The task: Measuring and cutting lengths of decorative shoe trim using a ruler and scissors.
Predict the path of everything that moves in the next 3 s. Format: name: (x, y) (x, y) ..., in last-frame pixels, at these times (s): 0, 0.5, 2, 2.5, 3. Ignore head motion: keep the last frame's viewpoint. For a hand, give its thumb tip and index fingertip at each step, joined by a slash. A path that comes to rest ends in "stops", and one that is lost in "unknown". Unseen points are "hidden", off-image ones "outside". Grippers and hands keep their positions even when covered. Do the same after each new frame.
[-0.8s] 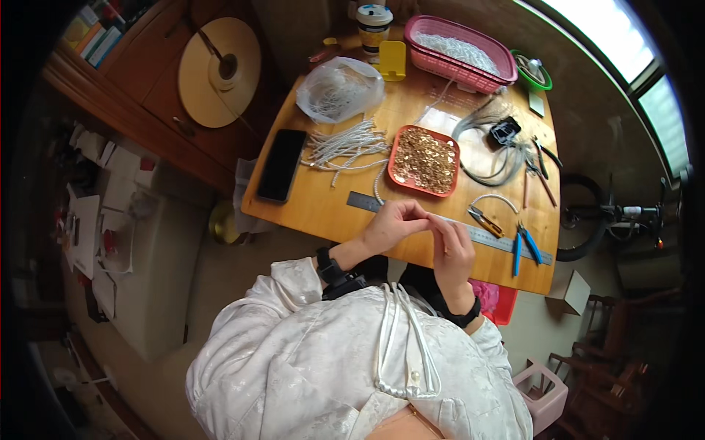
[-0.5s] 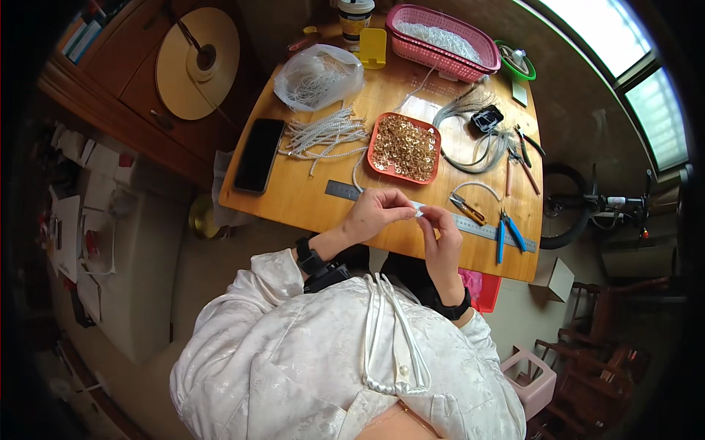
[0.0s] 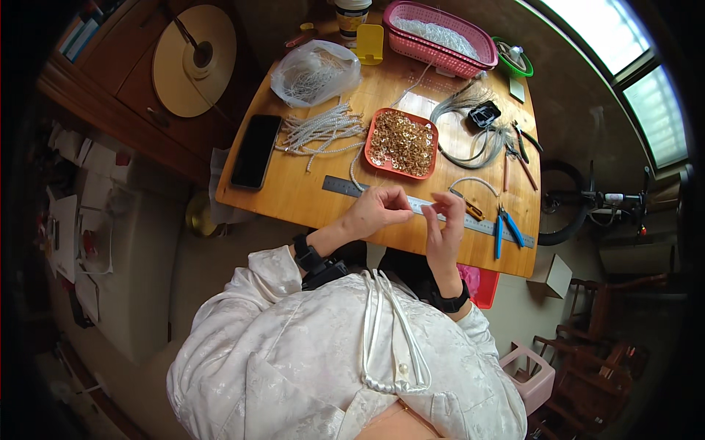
left hand: (410, 215)/(408, 214) (409, 213)/(404, 213) (406, 207)/(409, 200) (285, 146)/(263, 124) (273, 148)/(243, 126)
right hand: (429, 207)/(430, 205) (419, 216)/(421, 214) (445, 194)/(452, 195) (459, 197)/(461, 193) (471, 189)/(473, 186)

